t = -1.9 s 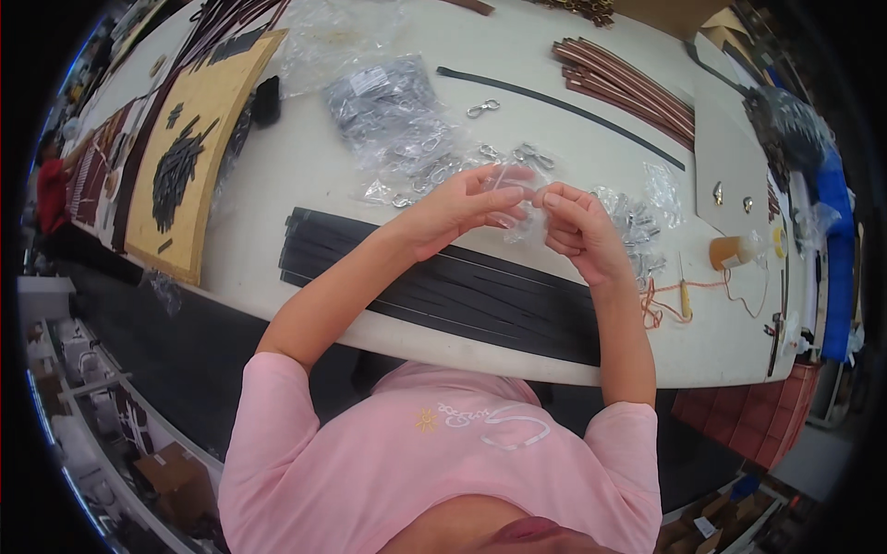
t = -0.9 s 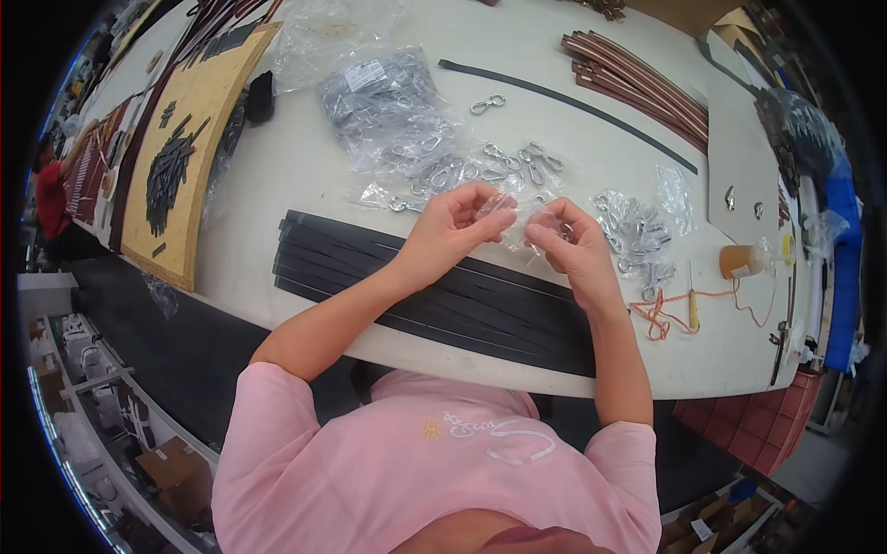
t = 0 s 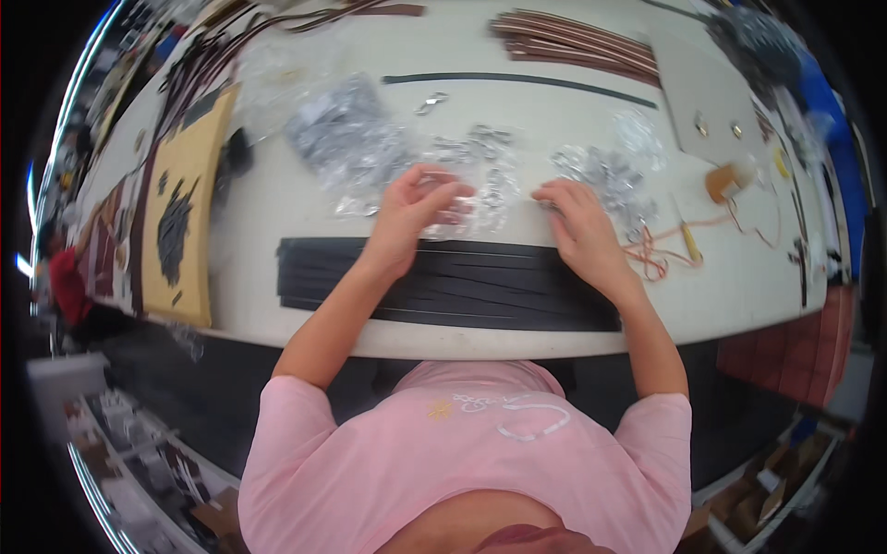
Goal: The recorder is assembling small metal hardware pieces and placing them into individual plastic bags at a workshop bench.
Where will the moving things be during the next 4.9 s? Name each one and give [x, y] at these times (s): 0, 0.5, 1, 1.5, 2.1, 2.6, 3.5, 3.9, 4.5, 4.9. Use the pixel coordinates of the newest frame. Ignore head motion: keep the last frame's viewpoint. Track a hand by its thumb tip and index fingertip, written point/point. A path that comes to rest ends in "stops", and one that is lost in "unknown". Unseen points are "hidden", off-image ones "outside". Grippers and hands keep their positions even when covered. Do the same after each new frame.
small clear plastic bag: [449, 202] [437, 214] [437, 249] [438, 270] [438, 248] [418, 246] [464, 236] [479, 225] [444, 226] [453, 234]
red-handled thread snips: [796, 255] [796, 255] [796, 255] [787, 249] [786, 249] [793, 264] [500, 192] [512, 191] [466, 206] [459, 198]
left hand: [450, 188]/[452, 184] [446, 184]/[454, 188] [436, 221]/[437, 230] [431, 253]/[437, 257] [435, 228]/[437, 232] [411, 221]/[415, 222] [469, 195]/[481, 200] [485, 213]/[487, 218] [449, 201]/[455, 204] [460, 220]/[463, 218]
right hand: [557, 214]/[544, 200] [695, 253]/[700, 243] [747, 259]/[753, 252] [780, 262]/[790, 247] [783, 247]/[785, 256] [789, 268]/[790, 275] [512, 202]/[516, 203] [508, 209]/[520, 218] [501, 213]/[490, 237] [495, 216]/[486, 242]

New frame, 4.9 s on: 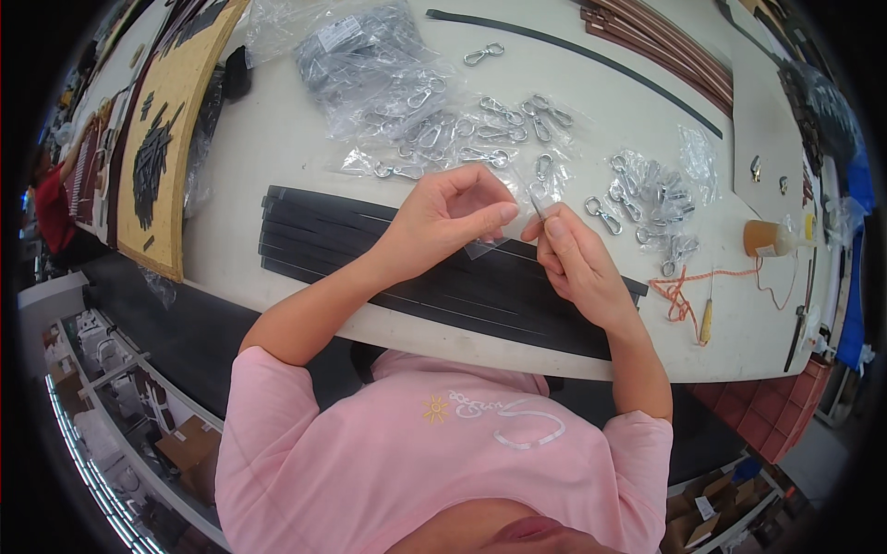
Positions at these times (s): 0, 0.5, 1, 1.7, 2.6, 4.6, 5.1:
small clear plastic bag: [496, 227] [496, 226] [501, 219] [501, 215] [509, 230] [516, 220] [510, 219]
red-handled thread snips: [541, 215] [555, 215] [598, 207] [560, 226] [530, 226] stops
left hand: [510, 215]/[512, 211] [506, 206]/[505, 208] [509, 200]/[509, 204] [508, 198]/[510, 200] [518, 213]/[522, 213] [512, 204]/[527, 185] [508, 206]/[527, 190]
right hand: [552, 220]/[531, 244] [558, 221]/[541, 234] [597, 207]/[575, 214] [567, 220]/[546, 234] [555, 223]/[535, 248] stops

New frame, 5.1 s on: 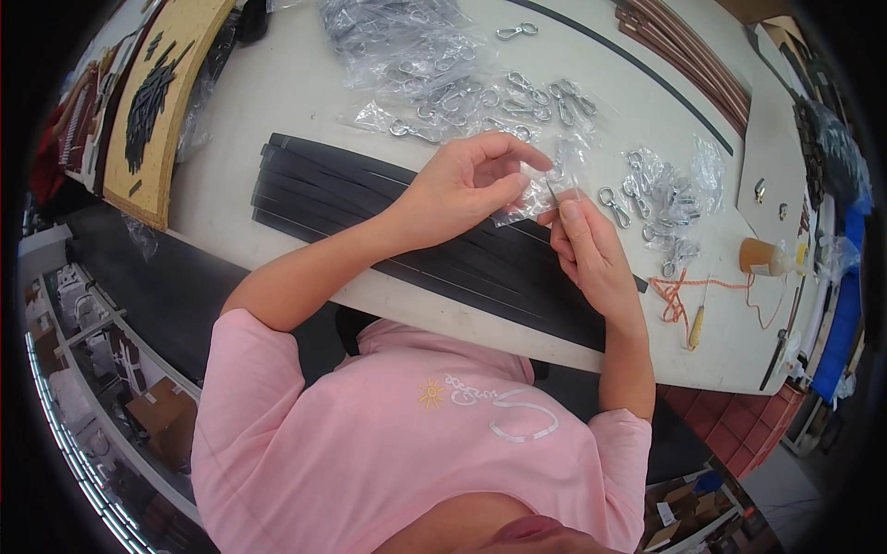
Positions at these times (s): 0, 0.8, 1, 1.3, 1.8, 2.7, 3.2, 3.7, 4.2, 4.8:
small clear plastic bag: [527, 194] [532, 186] [536, 217] [517, 236] [515, 234] [505, 186] [515, 196] stops
red-handled thread snips: [556, 198] [630, 200] [628, 202] [600, 209] [585, 211] [565, 205] [551, 202] stops
left hand: [528, 181]/[547, 168] [527, 171]/[544, 151] [536, 201]/[552, 183] [539, 192]/[538, 192] [537, 203]/[530, 199] [527, 166]/[528, 163] [533, 190]/[534, 173] [534, 195]/[534, 164] stops
right hand: [567, 204]/[545, 225] [594, 192]/[582, 187] [588, 192]/[581, 191] [561, 205]/[561, 207] [548, 212]/[551, 216] [585, 201]/[539, 213] [566, 202]/[531, 223] unknown

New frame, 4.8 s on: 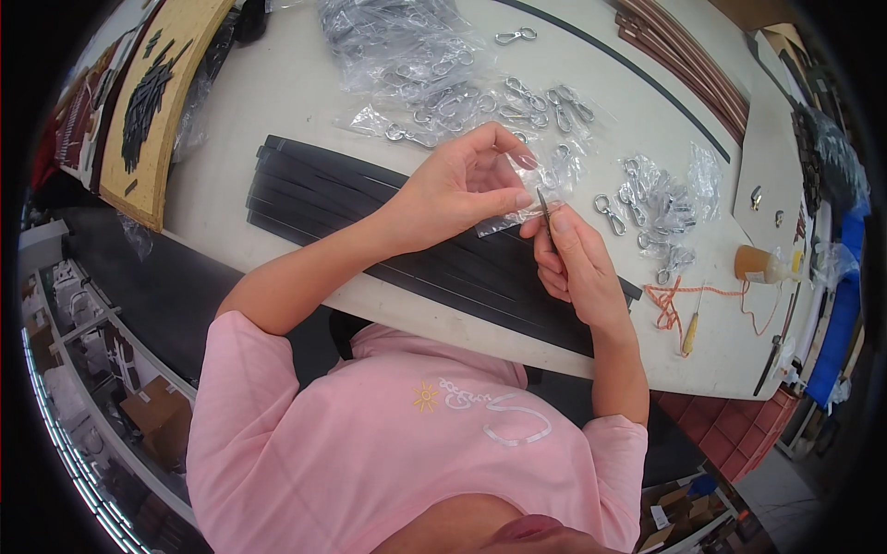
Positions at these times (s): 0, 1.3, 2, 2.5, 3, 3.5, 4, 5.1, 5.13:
small clear plastic bag: [513, 201] [512, 210] [509, 223] [514, 213] [512, 223] [510, 230] stops
left hand: [529, 204]/[528, 170] [529, 203]/[522, 198] [531, 214]/[524, 212] [534, 214]/[526, 211] [530, 207]/[526, 207] [530, 212]/[526, 211] [533, 219]/[525, 219] [534, 208]/[533, 211] [534, 208]/[533, 210]

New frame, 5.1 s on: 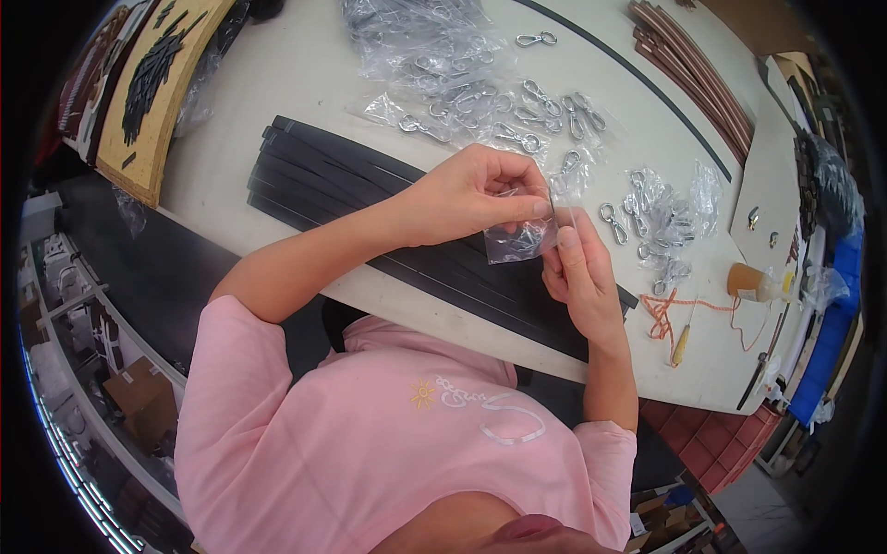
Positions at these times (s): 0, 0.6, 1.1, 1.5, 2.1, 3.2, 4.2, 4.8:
small clear plastic bag: [521, 235] [519, 230] [520, 235] [514, 232] [510, 249] [510, 233] [523, 211] [521, 220]
red-handled thread snips: [556, 217] [554, 214] [557, 218] [554, 221] [547, 234] [554, 221] [569, 240] [564, 225]
left hand: [545, 211]/[543, 213] [544, 211]/[542, 213] [545, 213]/[542, 216] [540, 217]/[533, 223] [535, 237]/[517, 232] [537, 215]/[535, 223] [527, 193]/[538, 198] [538, 213]/[545, 217]
right hand: [565, 228]/[537, 225] [563, 230]/[540, 224] [562, 230]/[543, 228] [562, 237]/[544, 243] [555, 241]/[541, 253] [567, 233]/[540, 229] [591, 226]/[540, 247] [584, 220]/[548, 245]

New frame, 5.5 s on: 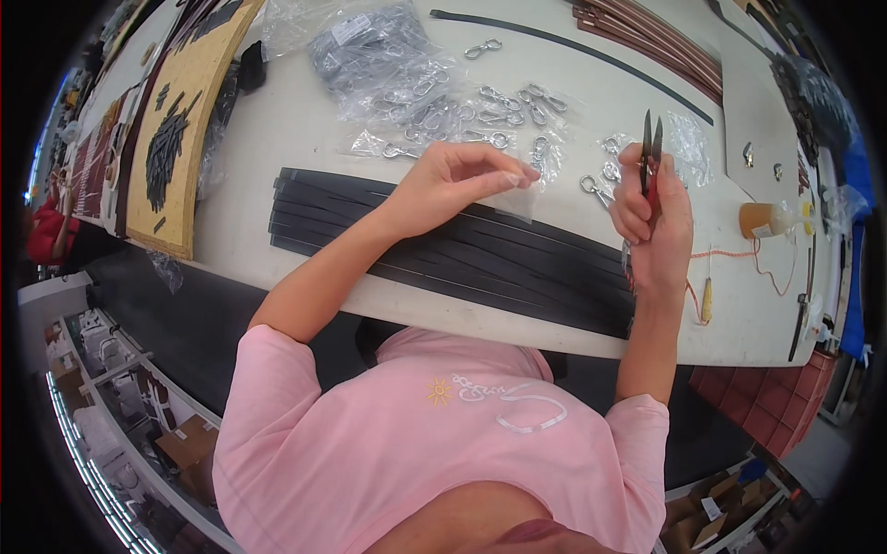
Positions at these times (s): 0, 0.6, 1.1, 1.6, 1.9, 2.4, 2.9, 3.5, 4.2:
small clear plastic bag: [510, 198] [518, 189] [525, 191] [642, 155] [677, 173] [659, 172] [618, 165] [541, 156] [538, 174]
red-handled thread snips: [650, 163] [630, 204] [747, 299] [737, 300] stops
silver snap hook: [596, 191] [596, 191] [596, 191] [596, 191] [596, 191] [617, 192] [554, 130] [481, 134] [493, 154]
left hand: [515, 188]/[525, 189] [529, 159]/[534, 167] [532, 167]/[532, 173] [634, 167]/[629, 159] [593, 192]/[600, 180] [594, 193]/[605, 184] [537, 139]/[537, 135] [476, 151]/[468, 139] [488, 174]/[481, 155]
right hand: [652, 160]/[619, 165] [614, 206]/[608, 191] [749, 297]/[757, 297] [664, 161]/[666, 152] [683, 167]/[678, 157] [678, 164]/[670, 156] [636, 156]/[624, 145] [556, 132]/[539, 134] [545, 153]/[538, 158]

